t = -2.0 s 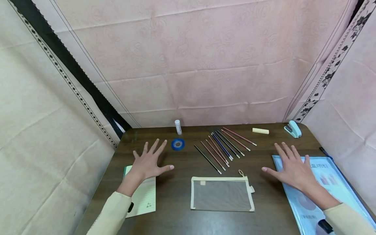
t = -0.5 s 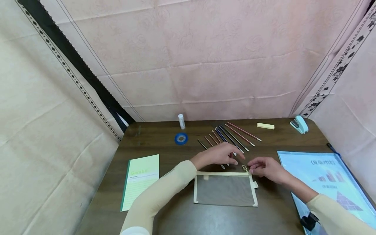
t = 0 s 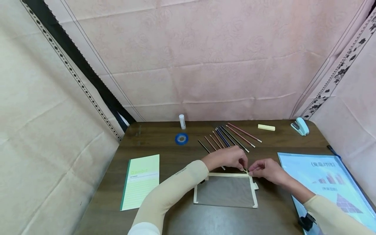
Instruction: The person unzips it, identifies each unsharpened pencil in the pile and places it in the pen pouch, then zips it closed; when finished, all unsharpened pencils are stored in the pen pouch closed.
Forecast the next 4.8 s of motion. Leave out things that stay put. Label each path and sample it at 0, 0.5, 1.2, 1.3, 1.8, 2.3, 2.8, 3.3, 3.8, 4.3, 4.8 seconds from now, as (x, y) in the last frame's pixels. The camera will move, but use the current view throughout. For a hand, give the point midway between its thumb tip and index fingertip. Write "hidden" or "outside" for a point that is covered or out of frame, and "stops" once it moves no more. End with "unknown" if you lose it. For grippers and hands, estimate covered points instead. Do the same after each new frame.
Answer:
cream mesh zippered pen pouch: (225, 190) (225, 190) (222, 190) (221, 188) (220, 181) (214, 183) (218, 181) (221, 181) (225, 182) stops
left hand: (243, 170) (244, 169) (245, 167) (245, 166) (239, 166) (234, 172) (227, 172) (217, 172) (207, 172) (195, 166) (187, 165)
right hand: (248, 172) (248, 172) (247, 172) (247, 171) (247, 167) (243, 172) (245, 172) (249, 171) (254, 170) stops

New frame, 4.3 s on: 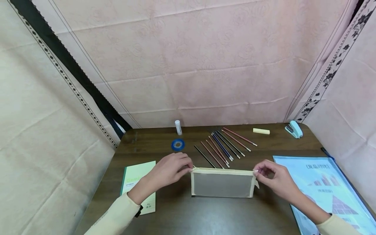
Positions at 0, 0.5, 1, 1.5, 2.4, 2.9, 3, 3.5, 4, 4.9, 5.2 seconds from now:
cream mesh zippered pen pouch: (223, 183) (221, 183) (217, 184) (211, 182) (203, 177) (198, 181) (198, 182) (195, 183) stops
left hand: (191, 171) (183, 169) (182, 168) (182, 159) (194, 170) (197, 172) (197, 172) (196, 174) stops
right hand: (252, 173) (251, 174) (247, 176) (240, 183) (223, 185) (218, 190) (218, 190) (217, 191) (214, 166) (204, 156) (203, 157)

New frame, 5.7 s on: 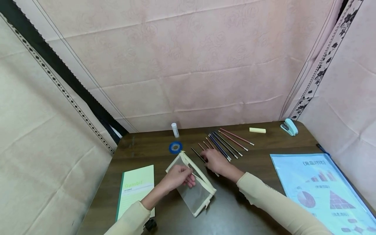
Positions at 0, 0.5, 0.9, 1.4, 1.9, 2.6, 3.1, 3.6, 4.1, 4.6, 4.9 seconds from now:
dark green unsharpened pencil: (204, 161) (204, 161) (204, 161) (204, 158) (203, 158) (198, 165) (196, 171) (197, 173) hidden hidden hidden
right hand: (201, 160) (202, 159) (201, 158) (200, 154) (199, 153) (195, 162) (195, 169) (195, 170) (194, 171) (195, 165) (199, 158)

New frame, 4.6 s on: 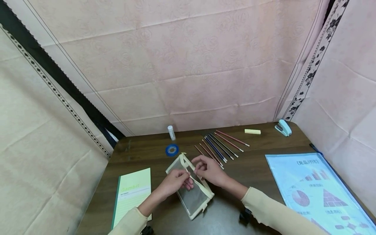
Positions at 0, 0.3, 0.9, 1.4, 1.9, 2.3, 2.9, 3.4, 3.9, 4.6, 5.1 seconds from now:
red unsharpened pencil: (200, 151) (200, 151) (200, 151) (207, 157) (207, 159) (208, 160) (208, 160) (205, 158) (201, 162) (195, 168) (194, 176)
right hand: (192, 167) (196, 160) (202, 153) (202, 157) (202, 158) (202, 159) (201, 158) (199, 155) (198, 157) (196, 168) (196, 175)

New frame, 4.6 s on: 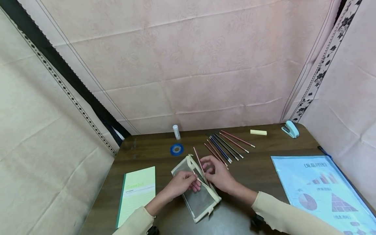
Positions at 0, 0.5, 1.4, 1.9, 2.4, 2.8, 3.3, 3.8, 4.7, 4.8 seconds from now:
red unsharpened pencil: (201, 167) (200, 174) (192, 190) (187, 200) stops
right hand: (201, 168) (201, 175) (201, 174) (205, 170) (213, 157) (219, 149) (223, 142) (221, 140) (220, 143) (220, 144)

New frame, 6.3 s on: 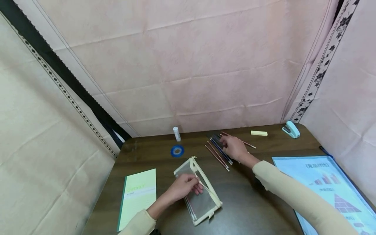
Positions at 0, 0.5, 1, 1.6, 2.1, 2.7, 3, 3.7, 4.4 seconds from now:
blue unsharpened pencil: (225, 148) (220, 150) (211, 163) (205, 172) (202, 177) (201, 178) (192, 204) stops
right hand: (220, 145) (215, 146) (209, 158) (204, 170) (201, 175) (201, 176) (202, 175) (211, 160) (226, 143)

